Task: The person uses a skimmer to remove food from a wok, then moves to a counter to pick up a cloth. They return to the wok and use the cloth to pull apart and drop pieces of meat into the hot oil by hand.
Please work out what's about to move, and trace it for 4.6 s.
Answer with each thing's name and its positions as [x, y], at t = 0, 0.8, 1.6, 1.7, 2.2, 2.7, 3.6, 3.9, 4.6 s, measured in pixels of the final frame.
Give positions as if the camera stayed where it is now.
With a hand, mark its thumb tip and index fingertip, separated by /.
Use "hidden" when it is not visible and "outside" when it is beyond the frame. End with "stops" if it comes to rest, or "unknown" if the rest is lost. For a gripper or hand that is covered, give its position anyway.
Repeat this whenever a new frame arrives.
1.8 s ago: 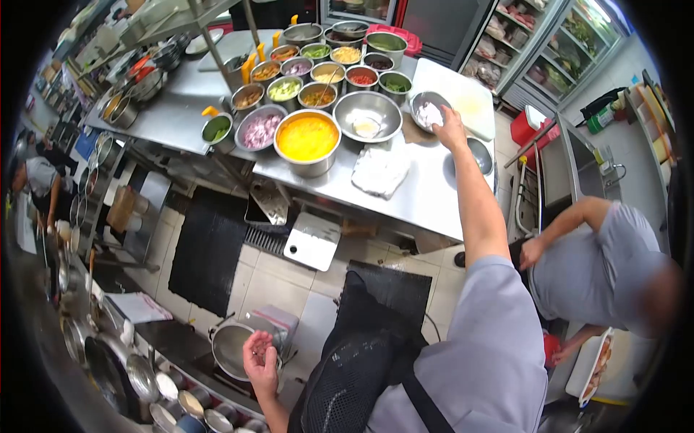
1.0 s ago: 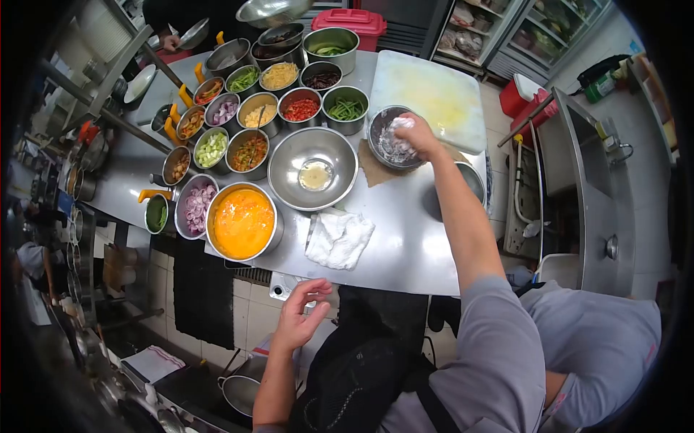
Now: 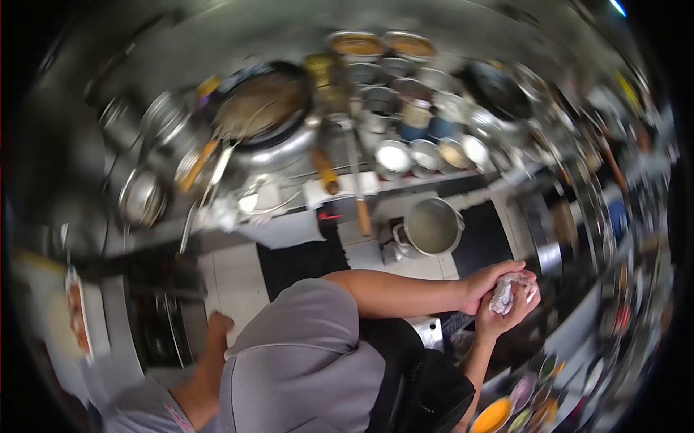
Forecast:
clump of flour-coated raw meat: [507, 292] [289, 137] [252, 95] [236, 102] [152, 146] [153, 151] [157, 147] [157, 160] [159, 161]
left hand: [521, 257]/[531, 274] [272, 124]/[280, 119] [239, 94]/[246, 90] [222, 99]/[227, 93] [139, 141]/[147, 132] [148, 146]/[152, 143] [141, 145]/[153, 140] [148, 149]/[156, 145] [156, 152]/[158, 149]
right hand: [496, 287]/[516, 280] [274, 150]/[273, 124] [226, 100]/[226, 79] [213, 104]/[210, 90] [138, 149]/[133, 144] [137, 156]/[136, 151] [143, 145]/[149, 141] [149, 151]/[146, 147] [157, 150]/[153, 142]

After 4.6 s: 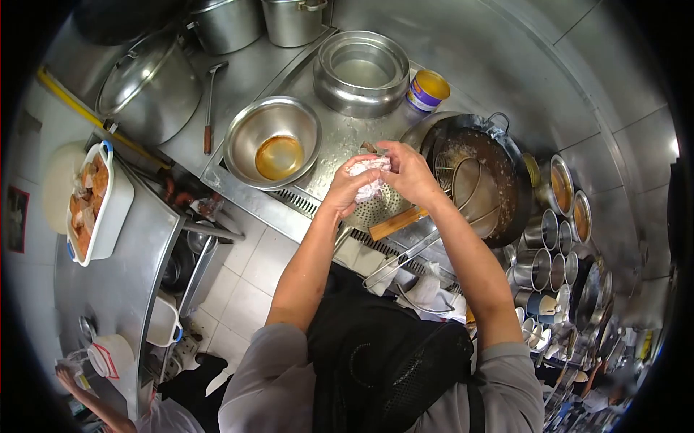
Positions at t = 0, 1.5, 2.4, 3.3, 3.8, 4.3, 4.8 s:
clump of flour-coated raw meat: [368, 178] [403, 195] [514, 285] [514, 283] [515, 277] [518, 280] [504, 283]
left hand: [378, 170]/[376, 156] [411, 182]/[408, 173] [520, 278]/[521, 274] [519, 278]/[519, 274] [523, 270]/[525, 265] [526, 271]/[526, 267] [512, 270]/[510, 267]
right hand: [382, 167]/[380, 146] [431, 176]/[429, 166] [527, 281]/[527, 278] [528, 282]/[530, 276] [539, 284]/[541, 281] [545, 268]/[545, 259] [550, 246]/[547, 242]

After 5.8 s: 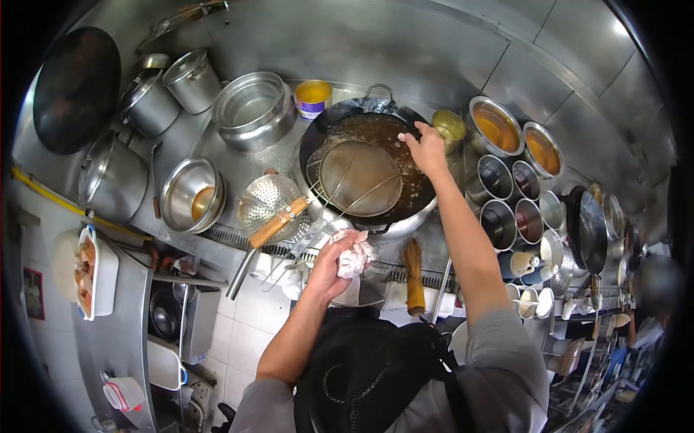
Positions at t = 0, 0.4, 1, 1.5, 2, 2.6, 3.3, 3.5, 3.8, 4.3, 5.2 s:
clump of flour-coated raw meat: [352, 254] [373, 271] [395, 266] [408, 261] [411, 256] [400, 261] [337, 251] [332, 252] [331, 240] [345, 250] [421, 253]
left hand: [346, 236]/[356, 231] [376, 250]/[389, 244] [406, 250]/[415, 247] [420, 253]/[421, 244] [426, 242]/[423, 236] [415, 247]/[411, 241] [333, 233]/[339, 225] [328, 233]/[334, 225] [325, 219]/[334, 216] [344, 223]/[352, 226] [431, 237]/[429, 232]
right hand: [411, 132]/[417, 123] [398, 274]/[378, 245] [418, 268]/[416, 250] [440, 247]/[440, 230] [460, 226]/[454, 218] [461, 199]/[455, 211] [416, 157]/[418, 151] [413, 147]/[418, 142] [376, 203]/[378, 189] [359, 241]/[357, 230] [445, 235]/[441, 226]

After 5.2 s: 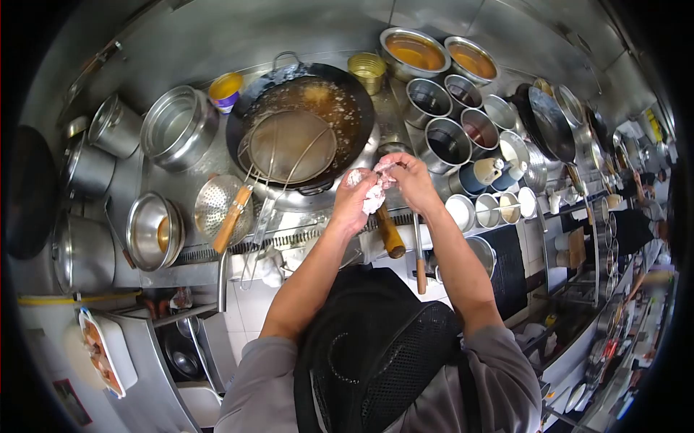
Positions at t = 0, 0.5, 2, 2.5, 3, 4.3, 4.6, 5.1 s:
clump of flour-coated raw meat: [371, 193] [365, 204] [326, 213] [360, 216] [367, 192] [351, 184] [337, 181] [331, 179]
left hand: [373, 173]/[370, 170] [368, 187]/[365, 183] [317, 193]/[324, 191] [351, 191]/[363, 191] [364, 170]/[366, 167] [350, 163]/[351, 161] [349, 167]/[342, 163] [348, 166]/[339, 163]
right hand: [389, 167]/[382, 159] [390, 134]/[385, 130] [329, 173]/[322, 157] [374, 208]/[371, 199] [380, 185]/[374, 166] [368, 174]/[364, 163] [382, 162]/[382, 157] [380, 147]/[378, 141]

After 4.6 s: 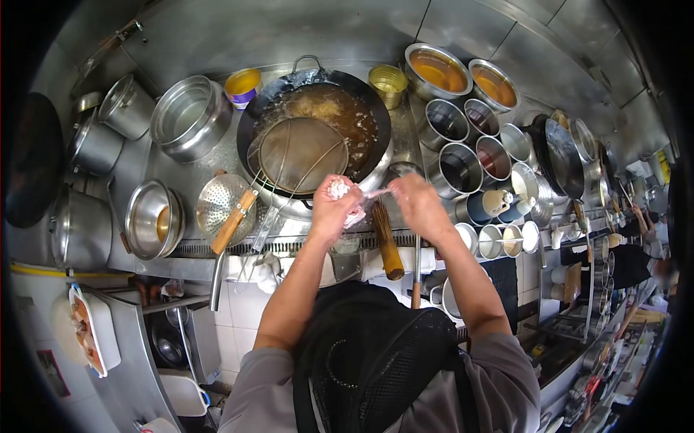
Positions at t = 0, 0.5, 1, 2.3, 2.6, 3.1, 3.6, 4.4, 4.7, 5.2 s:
clump of flour-coated raw meat: [346, 201] [341, 200] [322, 193] [332, 217] [325, 208] [338, 242] [342, 231] [361, 211] [354, 209] [330, 208]
left hand: [360, 188]/[353, 183] [359, 189]/[350, 184] [334, 174]/[326, 171] [333, 201]/[336, 195] [321, 192]/[329, 183] [340, 223]/[355, 204] [340, 215]/[352, 203] [373, 203]/[369, 187] [365, 198]/[362, 194] [333, 191]/[330, 186]
right hand: [394, 188]/[395, 182] [395, 174]/[393, 166] [432, 162]/[428, 169] [353, 119]/[357, 118] [352, 108]/[358, 93] [360, 241]/[347, 219] [367, 222]/[362, 201] [377, 178]/[374, 179] [381, 187]/[374, 187] [399, 148]/[396, 172]

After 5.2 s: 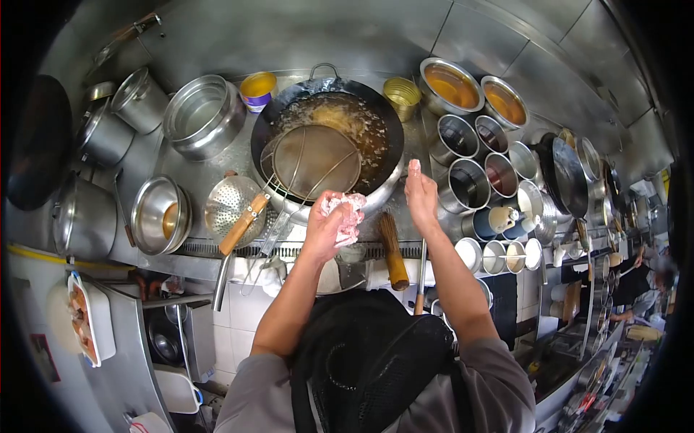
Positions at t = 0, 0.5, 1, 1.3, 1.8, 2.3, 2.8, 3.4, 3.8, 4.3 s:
clump of flour-coated raw meat: [344, 216] [333, 217] [352, 241] [353, 247] [353, 240] [362, 235] [354, 245] [361, 227] [354, 241] [341, 239]
left hand: [348, 200]/[345, 196] [332, 198]/[332, 193] [356, 230]/[363, 218] [360, 237]/[366, 219] [364, 231]/[368, 226] [368, 222]/[371, 213] [360, 234]/[370, 229] [374, 217]/[373, 207] [357, 222]/[360, 219] [344, 230]/[349, 219]
right hand: [413, 162]/[409, 185] [368, 124]/[375, 103] [380, 222]/[376, 215] [373, 243]/[364, 227] [378, 230]/[379, 218] [386, 221]/[384, 211] [420, 207]/[409, 211] [403, 206]/[396, 198] [415, 173]/[408, 186] [371, 132]/[368, 126]

